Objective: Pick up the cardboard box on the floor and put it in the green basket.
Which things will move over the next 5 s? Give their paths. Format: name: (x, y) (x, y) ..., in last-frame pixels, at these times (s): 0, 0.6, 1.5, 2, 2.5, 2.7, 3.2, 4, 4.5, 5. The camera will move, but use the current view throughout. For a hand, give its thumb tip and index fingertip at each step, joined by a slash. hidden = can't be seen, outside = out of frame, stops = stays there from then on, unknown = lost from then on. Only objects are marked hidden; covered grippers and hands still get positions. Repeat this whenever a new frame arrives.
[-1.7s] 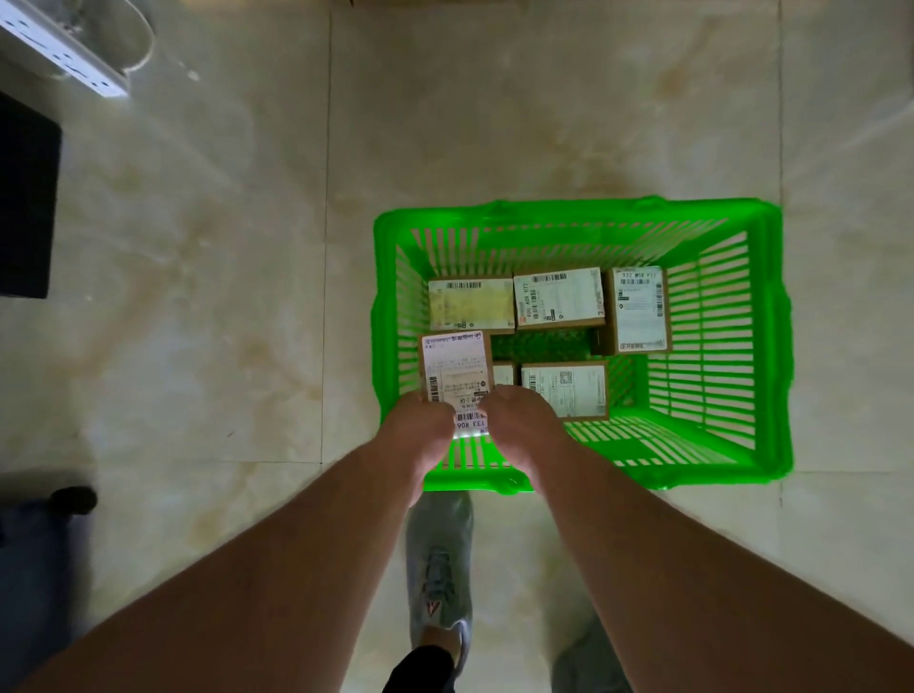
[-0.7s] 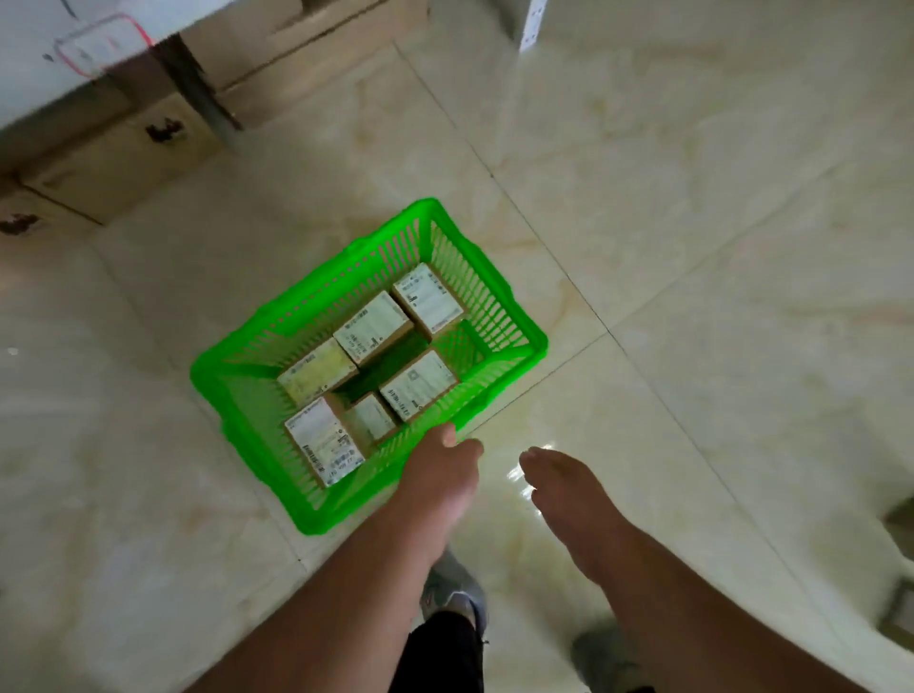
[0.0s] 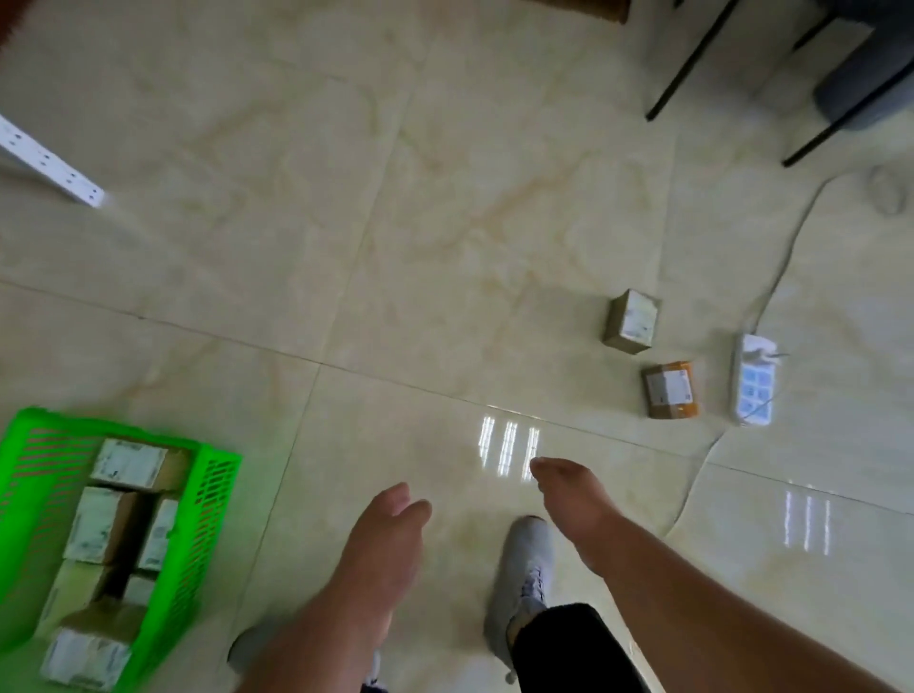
orange-taped cardboard box: (670, 390) (670, 390) (670, 390) (664, 398) (660, 396) (632, 384) (500, 392) (233, 492) (136, 541) (97, 570)
left hand: (428, 506)/(411, 481) (593, 435)/(587, 432) (677, 398)/(652, 394) (689, 393)/(682, 386) (691, 392)/(693, 380) (660, 380)/(656, 365) (503, 400)/(498, 377) (204, 534)/(185, 491) (83, 584)/(66, 561) (39, 619)/(43, 611)
right hand: (535, 464)/(529, 478) (694, 442)/(719, 461) (740, 381)/(726, 391) (707, 391)/(701, 390) (701, 393)/(683, 388) (670, 377)/(655, 374) (521, 375)/(506, 386) (211, 475)/(196, 494) (90, 529)/(83, 548) (52, 580)/(61, 589)

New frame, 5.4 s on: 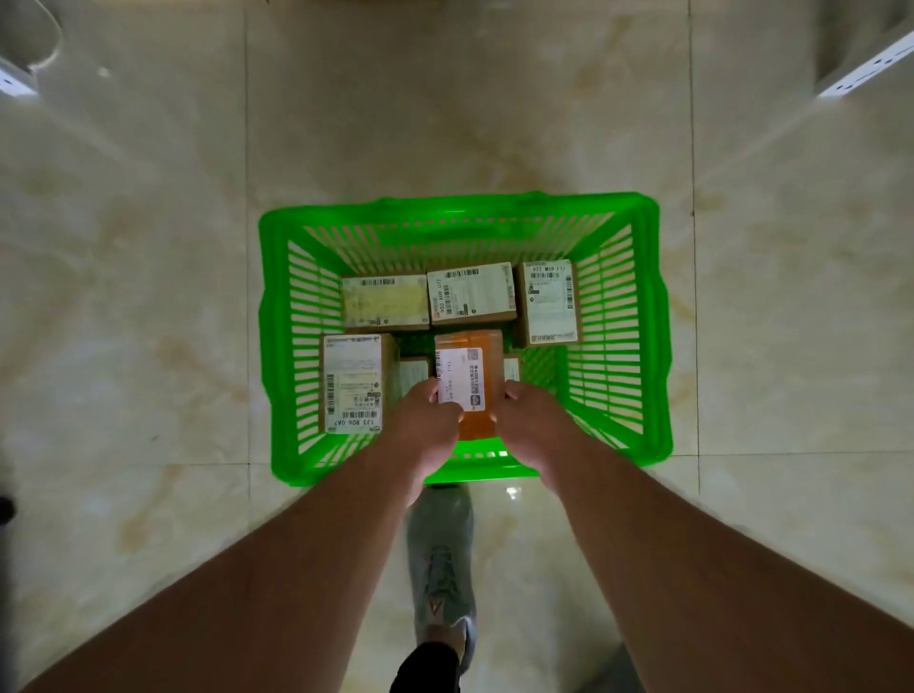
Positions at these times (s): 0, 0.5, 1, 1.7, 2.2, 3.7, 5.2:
cardboard box with torn yellowish label: outside outside outside outside outside outside (722, 469)
left hand: (457, 407)/(457, 380) (494, 440)/(479, 398) (716, 630)/(687, 569) outside outside outside (720, 546)/(786, 506)
right hand: (497, 400)/(478, 398) (556, 444)/(555, 449) outside/(749, 657) outside outside outside (848, 549)/(770, 473)

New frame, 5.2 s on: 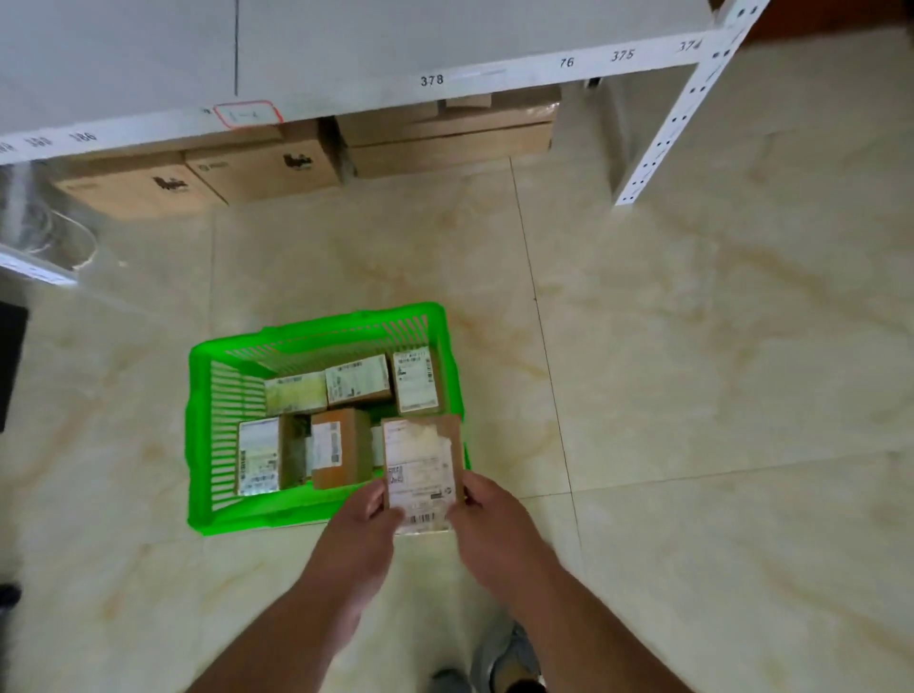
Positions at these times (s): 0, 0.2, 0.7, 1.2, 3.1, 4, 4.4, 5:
cardboard box with large white label: (264, 456) (264, 456) (264, 456) (264, 456) (260, 439) (269, 385) stops
orange-taped cardboard box: (338, 447) (338, 447) (338, 447) (338, 447) (338, 447) (338, 447) (338, 447) (328, 420)
cardboard box with torn yellowish label: (423, 473) (406, 444) (395, 410) (393, 406) (346, 393) stops
left hand: (403, 518)/(428, 486) (389, 478)/(399, 462) (384, 434)/(393, 413) (376, 454)/(376, 432) (250, 467)/(256, 454) (240, 396)/(249, 384) (292, 461)/(293, 444) (305, 430)/(322, 407)
right hand: (453, 506)/(434, 470) (434, 474)/(418, 447) (411, 430)/(407, 418) (412, 425)/(408, 407) (266, 410)/(275, 397) (292, 390)/(304, 392) (326, 424)/(330, 429) (331, 410)/(328, 413)

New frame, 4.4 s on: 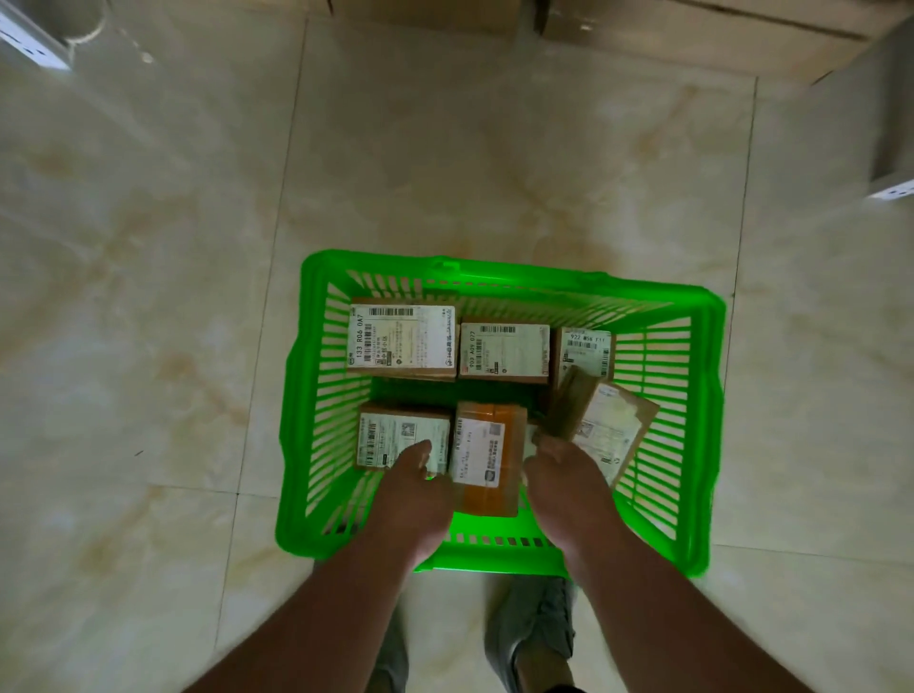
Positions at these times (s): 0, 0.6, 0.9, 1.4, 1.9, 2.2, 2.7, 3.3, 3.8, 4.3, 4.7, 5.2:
orange-taped cardboard box: (487, 457) (507, 428) (527, 358) (494, 352) (526, 338) stops
cardboard box with torn yellowish label: (604, 426) (604, 426) (604, 426) (604, 426) (604, 426) (604, 426) (632, 429) (641, 440) (623, 452) (600, 422) (621, 379) (633, 361)
left hand: (442, 476)/(427, 437) (494, 451)/(508, 411) (540, 407)/(547, 370) (522, 395)/(513, 365) (527, 409)/(522, 375) (547, 472)/(535, 451) (585, 463)/(601, 431) (582, 469)/(611, 436) (597, 499)/(605, 479) (640, 470)/(638, 433) (555, 417)/(541, 401) (578, 432)/(594, 403)
right hand: (525, 448)/(508, 443) (532, 424)/(512, 421) (542, 345)/(542, 344) (506, 338)/(501, 330) (586, 393)/(575, 354) (657, 482)/(666, 478) (618, 465)/(606, 446) (625, 478)/(604, 443) (634, 465)/(624, 453) (601, 398)/(581, 382) (666, 429)/(650, 425) (627, 404)/(616, 381)

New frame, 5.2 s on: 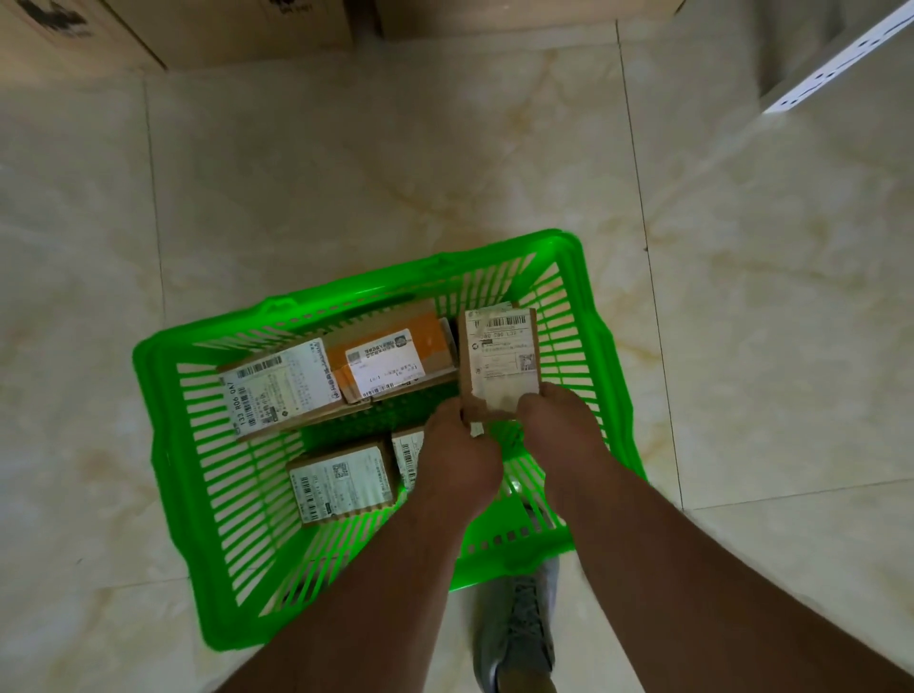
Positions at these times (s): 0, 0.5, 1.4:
left hand: (476, 446)/(488, 411) (434, 492)/(416, 445) (216, 531)/(205, 500)
right hand: (516, 406)/(510, 381) (572, 421)/(579, 379) (597, 486)/(615, 479)

